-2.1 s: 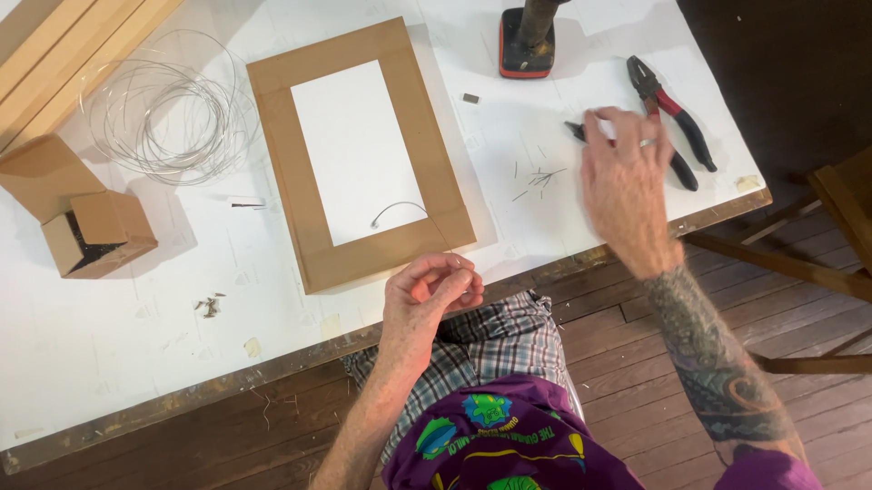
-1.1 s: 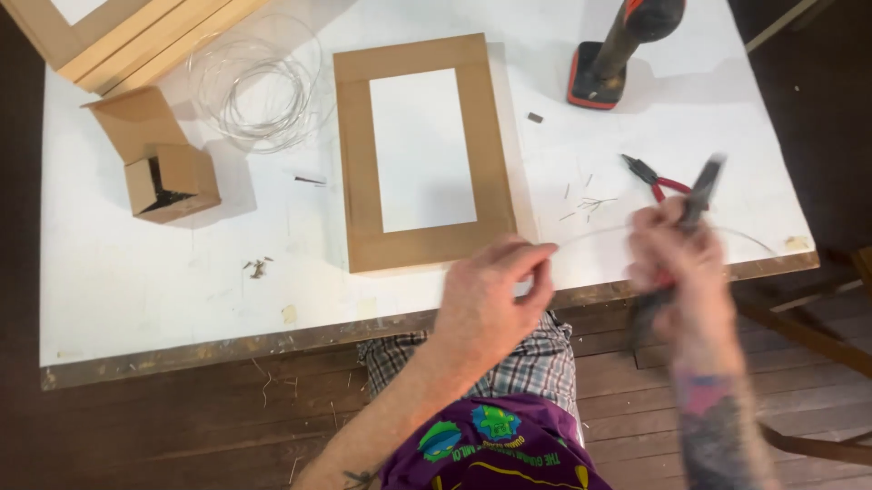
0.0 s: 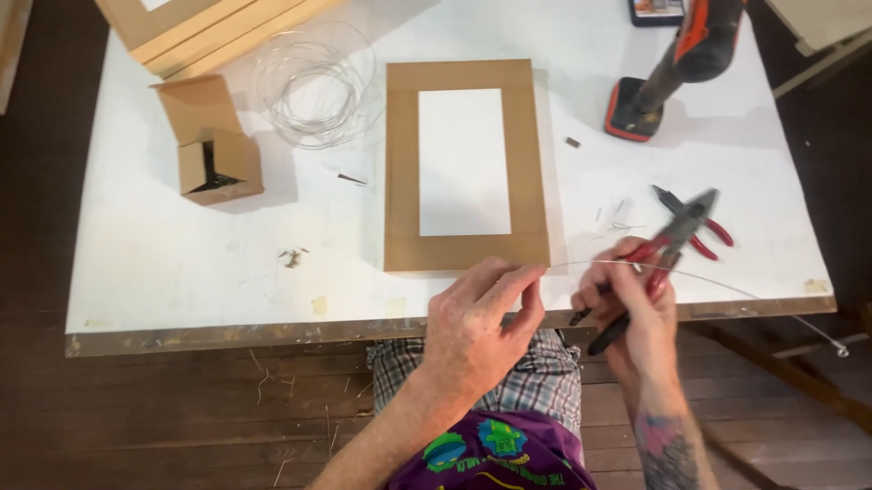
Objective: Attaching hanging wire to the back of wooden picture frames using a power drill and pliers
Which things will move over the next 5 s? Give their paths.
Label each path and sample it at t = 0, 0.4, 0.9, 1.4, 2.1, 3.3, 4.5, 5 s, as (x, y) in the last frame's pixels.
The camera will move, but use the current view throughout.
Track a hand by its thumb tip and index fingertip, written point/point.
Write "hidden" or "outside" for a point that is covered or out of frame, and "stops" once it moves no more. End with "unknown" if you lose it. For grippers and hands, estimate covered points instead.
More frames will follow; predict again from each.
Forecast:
large red and black pliers: (659, 256) (668, 261) (594, 304) (589, 292) (595, 269) (600, 291) (580, 298) (571, 293)
short piece of hanging wire: (702, 279) (701, 300) (698, 304) (748, 349) (721, 371) (740, 394) (745, 403) (729, 375)
left hand: (526, 279)/(544, 276) (547, 279)/(556, 276) (557, 267)/(555, 267) (589, 279)/(591, 275) (609, 294)/(609, 286) (632, 344)/(634, 334) (609, 313)/(620, 324) (585, 312)/(589, 308)
right hand: (619, 269)/(623, 249) (579, 266)/(617, 253) (596, 311)/(555, 317) (567, 295)/(572, 303) (576, 237)/(588, 223) (570, 231)/(582, 239) (592, 248)/(558, 264) (572, 242)/(572, 273)

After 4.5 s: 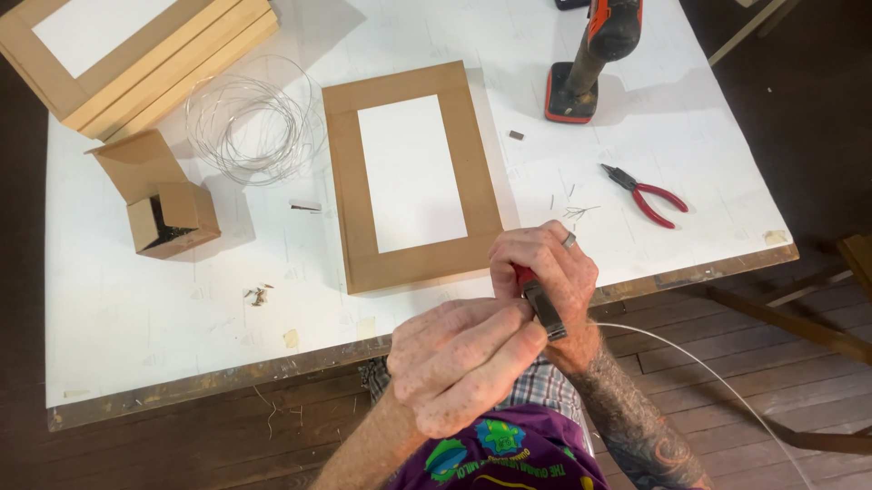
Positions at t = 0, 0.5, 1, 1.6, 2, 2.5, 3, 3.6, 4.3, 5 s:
large red and black pliers: (534, 293) (528, 288) (562, 262) (662, 137) (662, 138) (683, 150) stops
orange and black cordless drill: (589, 63) (589, 63) (589, 63) (589, 63) (589, 63) (589, 63) (651, 31) (540, 314) (544, 291) (540, 258)
short piece of hanging wire: (708, 370) (694, 343) (523, 248) (413, 186) (412, 185) (408, 177) (424, 172) stops
left hand: (530, 314)/(536, 325) (516, 314)/(517, 310) (500, 300)/(507, 293) (345, 219)/(346, 215) (326, 203)/(330, 216) (336, 207)/(343, 201) (426, 197)/(428, 203) (510, 243)/(491, 233) (510, 218)/(495, 224) (490, 197)/(480, 196)
right hand: (527, 245)/(496, 266) (508, 242)/(517, 270) (542, 253)/(562, 236) (644, 142)/(676, 135) (649, 145)/(664, 122) (603, 115)/(654, 55) (607, 55)/(618, 25) (519, 353)/(534, 327) (523, 317)/(537, 306) (520, 286)/(531, 278)

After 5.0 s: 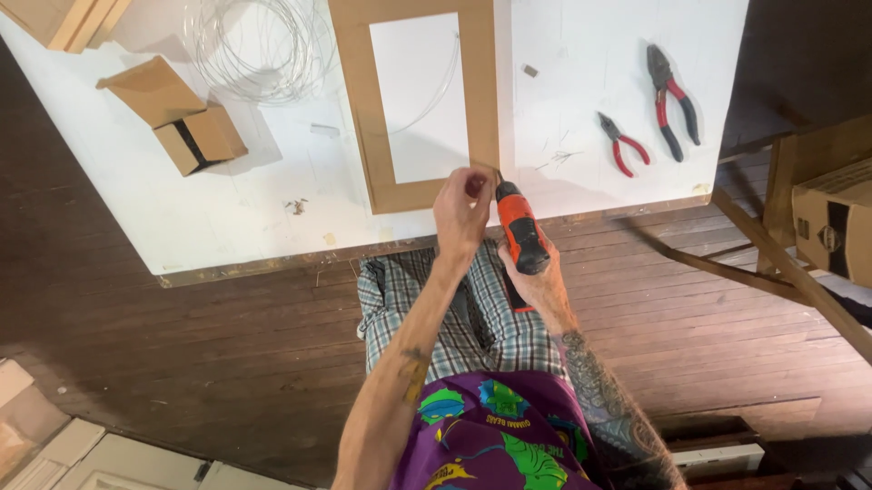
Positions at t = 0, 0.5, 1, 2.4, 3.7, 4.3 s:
orange and black cordless drill: (519, 231) (518, 212) (519, 208) (448, 265) (370, 244) (362, 237)
left hand: (493, 182)/(486, 182) (565, 199)/(549, 227) (550, 185)/(545, 218) (405, 239)/(403, 214) (365, 206)/(364, 191) (331, 212)/(338, 200)
right hand: (502, 248)/(510, 237) (486, 222)/(495, 206) (533, 242)/(540, 227) (436, 281)/(448, 264) (367, 268)/(382, 240) (358, 270)/(366, 240)

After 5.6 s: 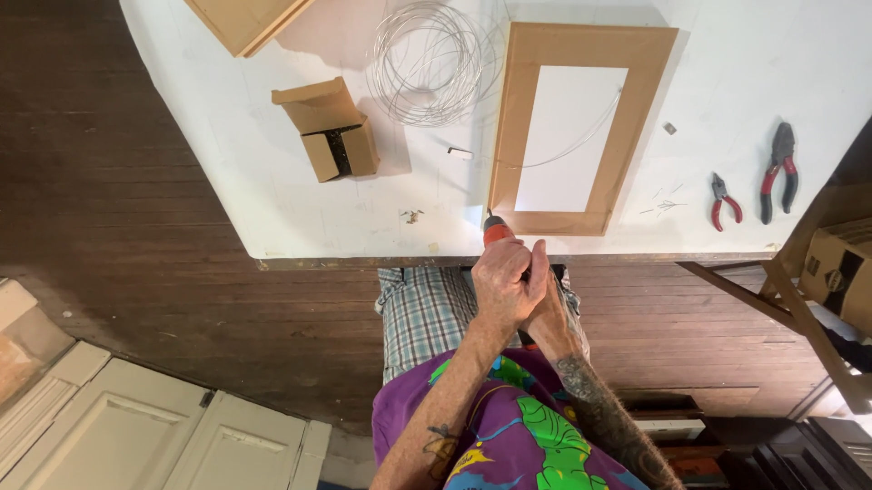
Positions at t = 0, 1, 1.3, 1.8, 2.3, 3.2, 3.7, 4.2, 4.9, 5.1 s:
orange and black cordless drill: (504, 248) (758, 209) (804, 129) (777, 123) stops
small screw: hidden hidden hidden hidden hidden hidden hidden (514, 183) (520, 203) (517, 210)
left hand: (540, 245)/(526, 277) (520, 253)/(513, 241) (495, 190)/(495, 178) (415, 224)/(412, 218) (419, 215)/(419, 218) (499, 188)/(497, 178) (509, 173)/(510, 168) (515, 188)/(515, 182) (519, 207)/(522, 204) (515, 214)/(517, 212)
right hand: (548, 283)/(565, 249) (702, 252)/(750, 218) (760, 155)/(823, 118) (755, 151)/(780, 131) (505, 238)/(511, 226) (514, 178)/(516, 169) (514, 177)/(516, 168) (519, 182)/(521, 172) (521, 211)/(527, 199) (517, 219)/(521, 209)

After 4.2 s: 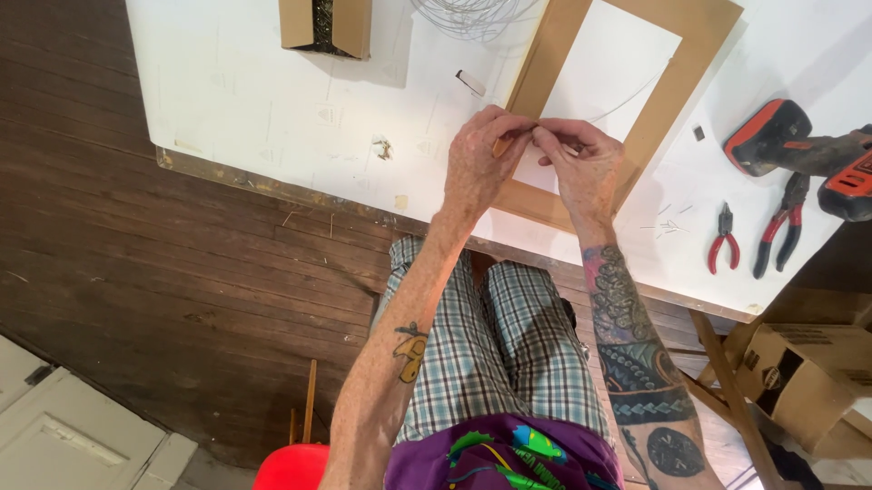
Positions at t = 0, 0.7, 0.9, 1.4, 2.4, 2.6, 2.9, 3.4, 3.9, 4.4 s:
short piece of hanging wire: (616, 109) (606, 118) (603, 126) (585, 138) (580, 169) (581, 166) (579, 165) (579, 165) (582, 167) (578, 175)
small screw: (533, 128) (532, 156) (526, 165) (511, 178) (486, 169) (485, 168) (484, 167) stops
left hand: (531, 136)/(535, 125) (528, 163)/(536, 157) (522, 170)/(526, 165) (508, 182)/(512, 177) (486, 172)/(476, 167) (486, 173)/(474, 166) (486, 174)/(476, 166) (485, 174)/(474, 162) (484, 172)/(485, 166) (486, 172)/(487, 163)
right hand: (538, 129)/(543, 119) (533, 163)/(543, 152) (526, 172)/(532, 163) (512, 184)/(515, 177) (487, 170)/(493, 164) stops

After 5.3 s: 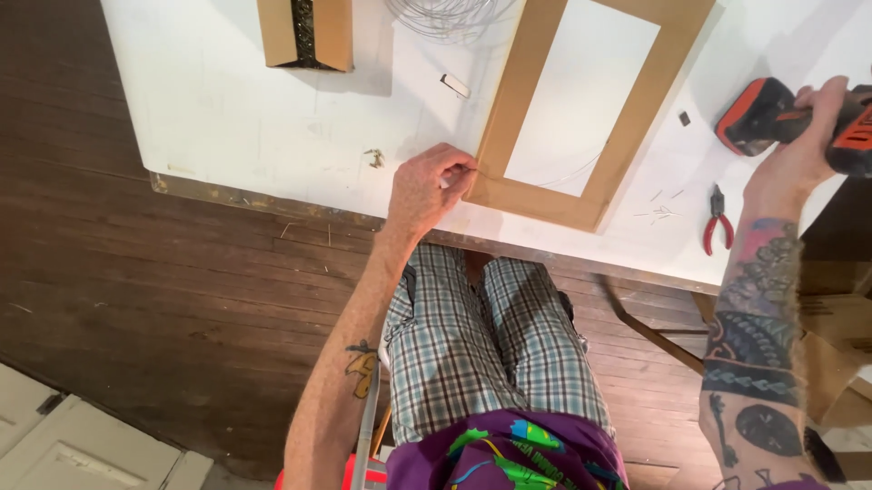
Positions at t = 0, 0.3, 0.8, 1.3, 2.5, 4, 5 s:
orange and black cordless drill: (807, 122) (615, 250) (511, 242) (510, 244) (520, 239) (511, 232) (494, 197)
short piece of hanging wire: (548, 182) (539, 188) (544, 180) (543, 176) (547, 164) stops
small screw: (478, 169) (477, 171) (474, 174) (474, 173) hidden (458, 128) (458, 128)
left hand: (475, 172)/(474, 172) (471, 177)/(470, 173) (469, 177)/(470, 170) (470, 174)/(470, 172) (488, 192)/(487, 172) (549, 205)/(540, 230) (521, 197)/(545, 198)
right hand: (830, 87)/(843, 94) (623, 251)/(632, 239) (489, 262)/(505, 249) (489, 261)/(507, 241) (498, 253)/(508, 235) (533, 262)/(539, 251) (499, 249)/(508, 236)

